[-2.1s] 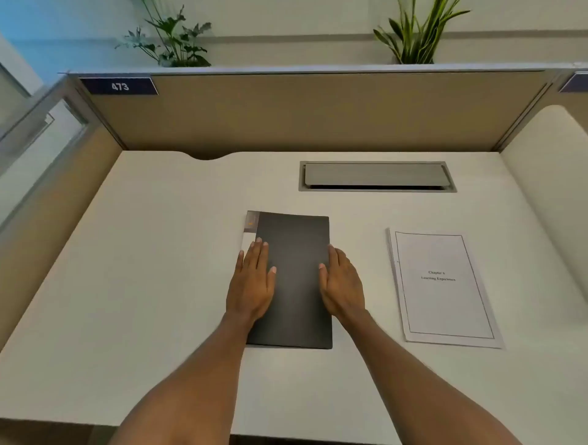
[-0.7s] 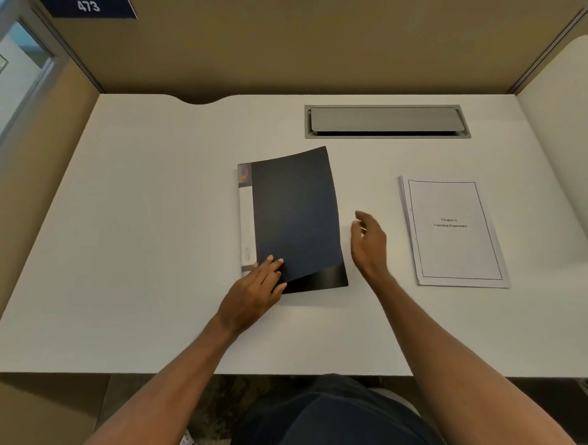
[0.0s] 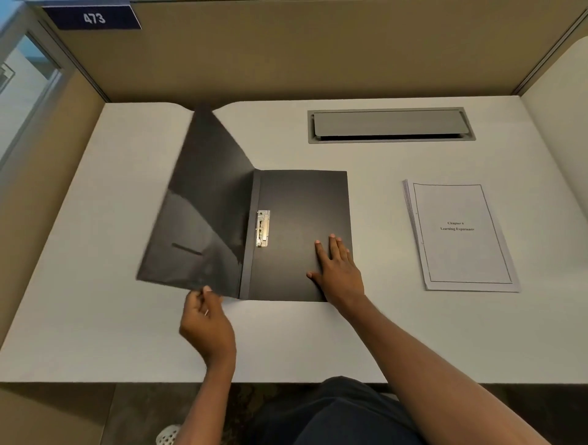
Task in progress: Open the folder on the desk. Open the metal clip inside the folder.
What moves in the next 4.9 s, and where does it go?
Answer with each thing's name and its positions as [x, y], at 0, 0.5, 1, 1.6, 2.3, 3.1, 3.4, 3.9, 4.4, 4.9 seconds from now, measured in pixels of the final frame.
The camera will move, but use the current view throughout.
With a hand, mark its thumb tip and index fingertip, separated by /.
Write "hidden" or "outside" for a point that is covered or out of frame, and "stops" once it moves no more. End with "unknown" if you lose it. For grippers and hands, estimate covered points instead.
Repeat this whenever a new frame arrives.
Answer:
left hand: [207, 289]/[215, 298] [207, 290]/[179, 284] [276, 259]/[237, 226] [277, 263]/[237, 227] [274, 260]/[236, 227] [277, 260]/[236, 227] [277, 260]/[236, 227] [274, 257]/[239, 229] [297, 237]/[281, 221] [416, 234]/[397, 219]
right hand: [309, 269]/[320, 238] [311, 269]/[321, 237] [310, 267]/[321, 235] [261, 236]/[287, 216] [256, 240]/[285, 222] [258, 204]/[254, 201] [265, 199]/[261, 198] [260, 196]/[260, 188] [342, 201]/[345, 192] [488, 224]/[496, 217]

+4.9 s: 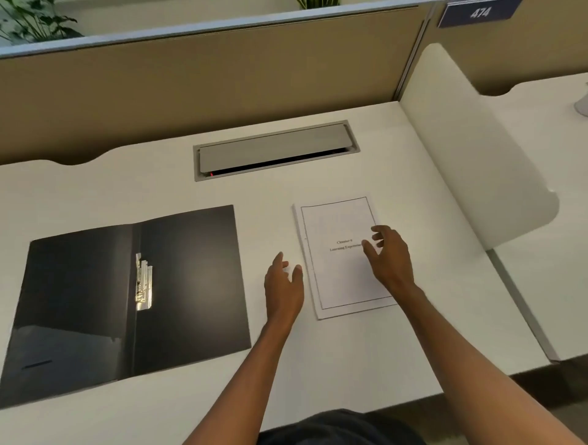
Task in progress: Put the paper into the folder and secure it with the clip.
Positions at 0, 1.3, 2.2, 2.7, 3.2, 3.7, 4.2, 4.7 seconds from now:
stack of printed white paper: [346, 254] [350, 253] [345, 249] [339, 255] [274, 270] [207, 285] [198, 280] [193, 278]
left hand: [296, 266]/[279, 252] [313, 255]/[315, 255] [306, 261]/[306, 255] [296, 262]/[296, 255] [229, 278]/[230, 274] [161, 292]/[162, 286] [124, 286]/[122, 274] [134, 293]/[131, 273]
right hand: [365, 242]/[373, 232] [372, 261]/[387, 242] [385, 229]/[385, 232] [368, 243]/[361, 245] [303, 255]/[307, 264] [239, 270]/[248, 279] [232, 270]/[227, 269] [223, 265]/[217, 264]

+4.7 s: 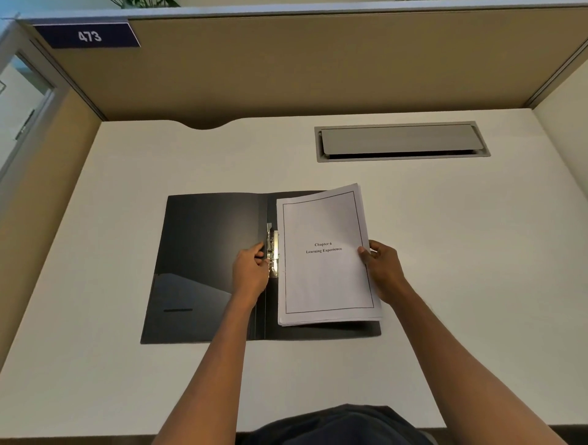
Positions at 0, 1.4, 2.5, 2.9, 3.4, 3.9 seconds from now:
left hand: [265, 261]/[260, 241] [274, 253]/[271, 248] [275, 206]/[276, 199] [273, 209]/[277, 206] [296, 203]/[303, 195] [294, 202]/[303, 200]
right hand: [360, 249]/[353, 247] [354, 248]/[350, 252] [355, 256]/[362, 247] [355, 264]/[363, 249] [329, 336]/[324, 332] [321, 328]/[318, 324]

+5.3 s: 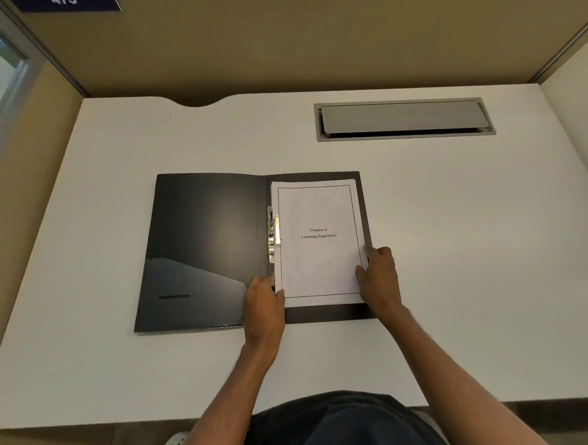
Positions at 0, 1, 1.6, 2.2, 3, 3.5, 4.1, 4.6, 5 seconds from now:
left hand: [283, 286]/[277, 281] [263, 212]/[263, 207] [266, 209]/[267, 207] [269, 236]/[269, 237] [274, 256]/[266, 261] [272, 257]/[264, 263] [267, 255]/[263, 258] [182, 239]/[158, 235] [146, 233]/[140, 240]
right hand: [361, 266]/[368, 249] [347, 271]/[349, 242] [347, 271]/[349, 243] [347, 272]/[349, 243] [347, 272]/[349, 243] [348, 272]/[349, 243] [346, 268]/[357, 243] [296, 288]/[305, 254] [301, 293]/[305, 263]

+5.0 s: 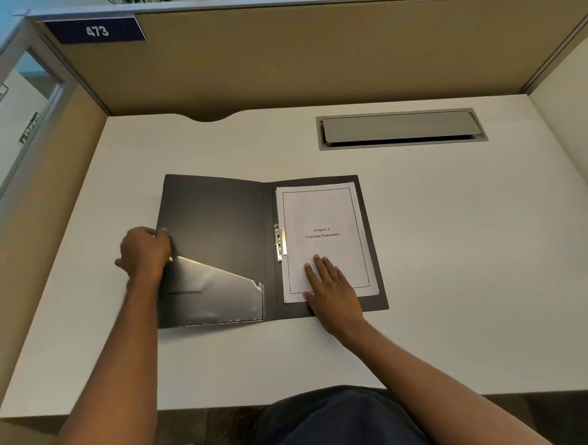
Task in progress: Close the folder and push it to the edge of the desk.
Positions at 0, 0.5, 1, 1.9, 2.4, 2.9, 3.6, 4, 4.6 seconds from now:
black folder: [268, 248] [277, 248] [315, 241] [325, 244] [324, 245] [329, 243] [283, 215] [266, 168] [268, 160]
left hand: [163, 232]/[157, 239] [233, 170]/[236, 177] [319, 192]/[316, 183] [306, 251]/[292, 226] [289, 248]/[265, 240] [289, 243]/[278, 232] [238, 216]/[231, 210] [227, 168]/[226, 165] [234, 158]/[224, 162]
right hand: [306, 289]/[309, 260] [302, 282]/[308, 257] [327, 204]/[341, 174] [339, 257]/[359, 230] [340, 257]/[359, 229] [350, 244]/[373, 223] [309, 220]/[327, 198] [290, 172]/[307, 155] [291, 167]/[307, 157]

